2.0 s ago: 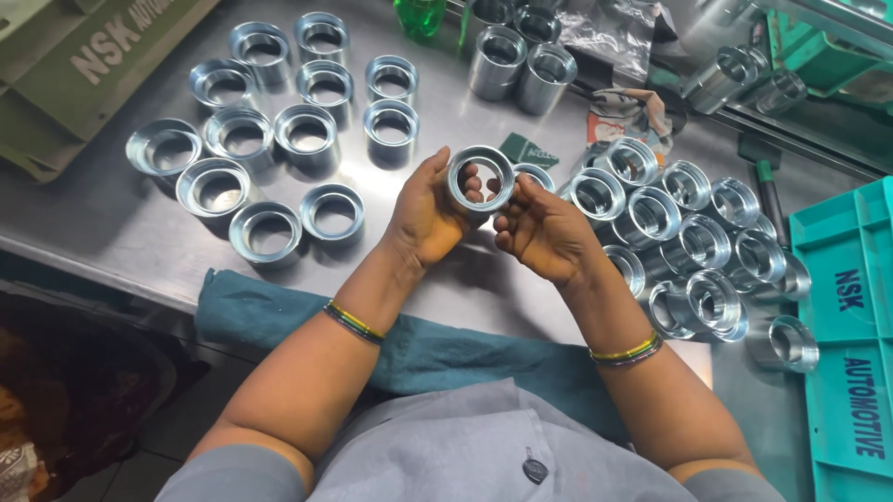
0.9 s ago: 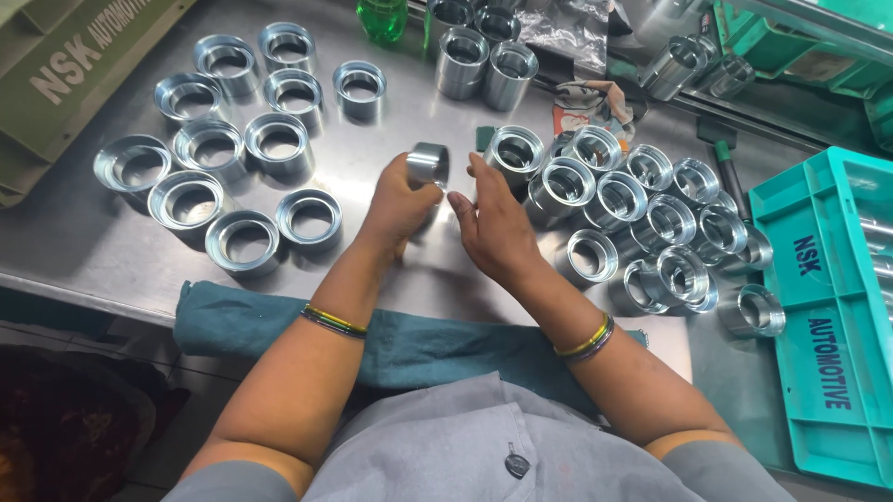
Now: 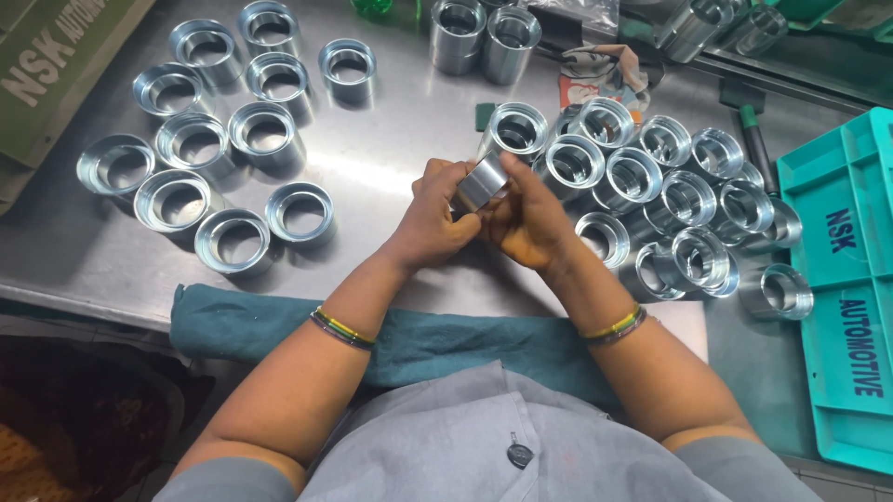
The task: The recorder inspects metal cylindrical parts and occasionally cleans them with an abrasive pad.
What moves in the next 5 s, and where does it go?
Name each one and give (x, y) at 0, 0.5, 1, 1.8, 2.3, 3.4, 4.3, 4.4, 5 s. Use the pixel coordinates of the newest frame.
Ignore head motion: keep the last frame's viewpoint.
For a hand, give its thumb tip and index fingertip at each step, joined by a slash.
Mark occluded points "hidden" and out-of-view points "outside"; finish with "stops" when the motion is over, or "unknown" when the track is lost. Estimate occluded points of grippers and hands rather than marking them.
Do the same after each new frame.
shiny steel ring: (481, 183) (476, 201) (631, 234) (615, 233) stops
shiny steel ring: (300, 215) (300, 215) (321, 209) (467, 198) (460, 190) (523, 207) (518, 215) stops
shiny steel ring: (264, 135) (264, 135) (264, 135) (264, 135) (264, 135) (264, 128) (443, 182) (445, 182) (439, 192)
left hand: (475, 218)/(481, 172) (464, 186)/(470, 191) (349, 219)/(300, 189) (453, 233)/(452, 184) (451, 231)/(456, 177) (288, 156)/(277, 148) (452, 220)/(447, 162) (453, 220)/(442, 162) (422, 167)/(437, 169)
right hand: (509, 157)/(467, 177) (516, 176)/(489, 188) (582, 262)/(599, 248) (470, 195)/(460, 177) (474, 185)/(456, 162) (505, 246)/(504, 231) (466, 172)/(448, 161) (467, 175)/(453, 159) (490, 173)/(462, 182)

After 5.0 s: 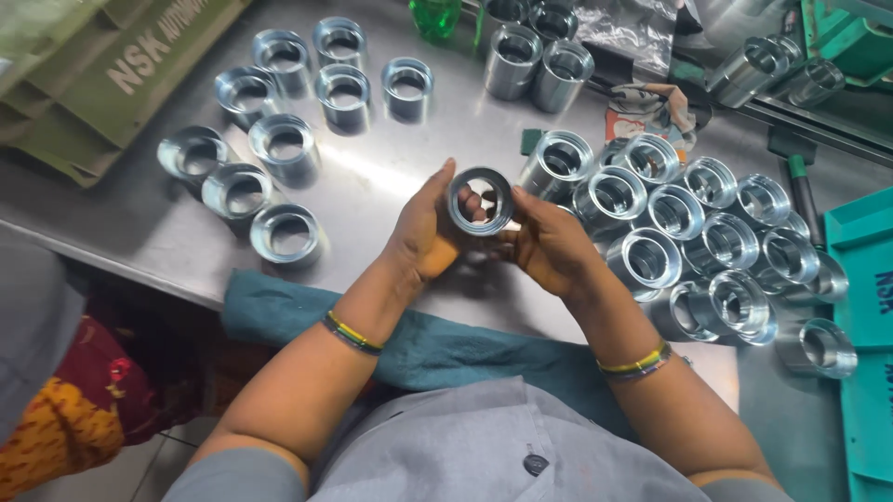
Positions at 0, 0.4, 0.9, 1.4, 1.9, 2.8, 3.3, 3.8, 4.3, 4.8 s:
shiny steel ring: (480, 201) (558, 207) (565, 218) stops
shiny steel ring: hidden (340, 140) (353, 145) (463, 197) (468, 200) (481, 204) (517, 195) (517, 195) (517, 195) hidden
shiny steel ring: (285, 145) (285, 145) (285, 145) (285, 145) (285, 145) (285, 145) (438, 178) (462, 192) (454, 186) (442, 194)
left hand: (461, 176)/(475, 180) (409, 175)/(378, 150) (367, 168)/(357, 164) (454, 229)/(457, 183) (458, 236)/(466, 183) (373, 164)/(319, 134) (443, 188)/(443, 169) (460, 227)/(467, 174) (456, 223)/(457, 179) (400, 155)/(397, 151)
right hand: (527, 187)/(498, 194) (532, 246)/(546, 224) (514, 262)/(522, 232) (492, 181)/(448, 195) (485, 193)/(467, 179) (473, 234)/(472, 222) (485, 185)/(448, 208) (474, 190)/(461, 164) (466, 191)/(460, 157) (451, 214)/(460, 196)

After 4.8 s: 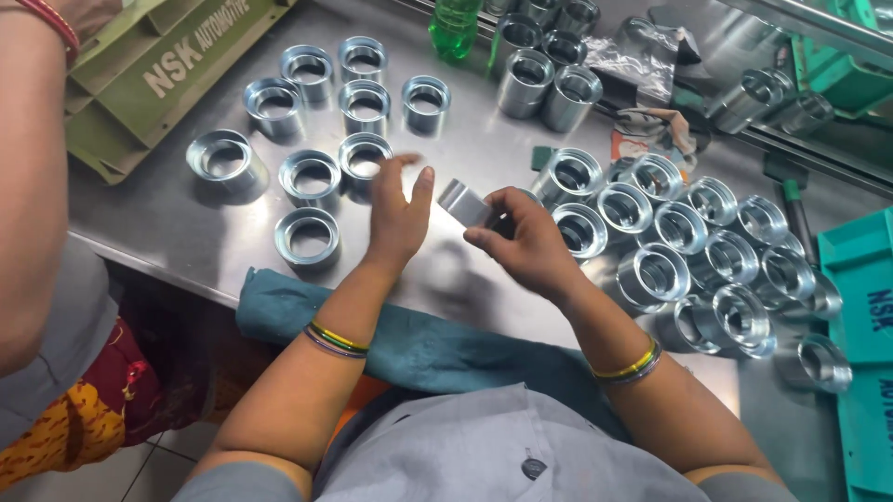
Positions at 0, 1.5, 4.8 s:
shiny steel ring: (466, 205) (536, 200) hidden
shiny steel ring: (366, 160) (456, 190) (471, 284)
left hand: (426, 170)/(423, 166) (464, 221)/(460, 179) (370, 210)/(365, 215)
right hand: (471, 228)/(480, 211) (480, 185)/(469, 176) outside

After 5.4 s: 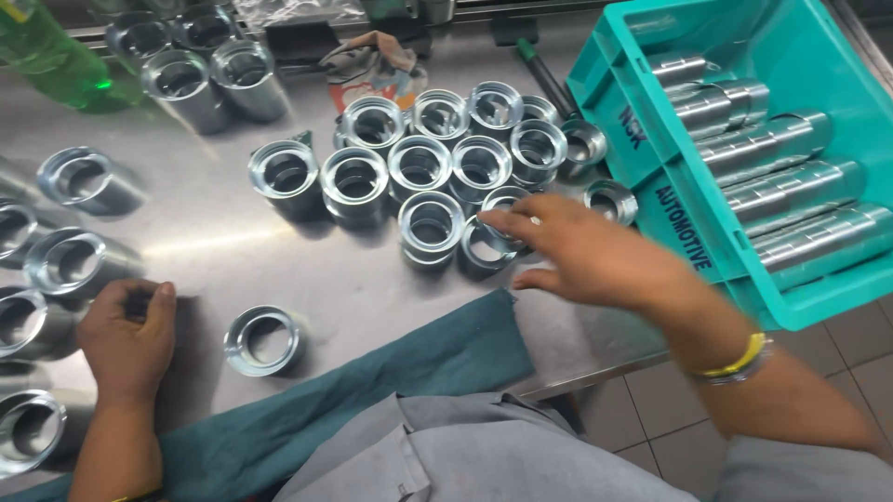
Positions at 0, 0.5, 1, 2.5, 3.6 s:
shiny steel ring: (430, 223) (437, 211) (432, 220) (717, 54) (729, 53)
shiny steel ring: (430, 250) (433, 239) (429, 244) (691, 62) (703, 58)
right hand: (519, 286)/(484, 214) (467, 237)/(450, 224) (461, 240)/(447, 234) (704, 31)/(722, 32) (442, 222)/(430, 159)

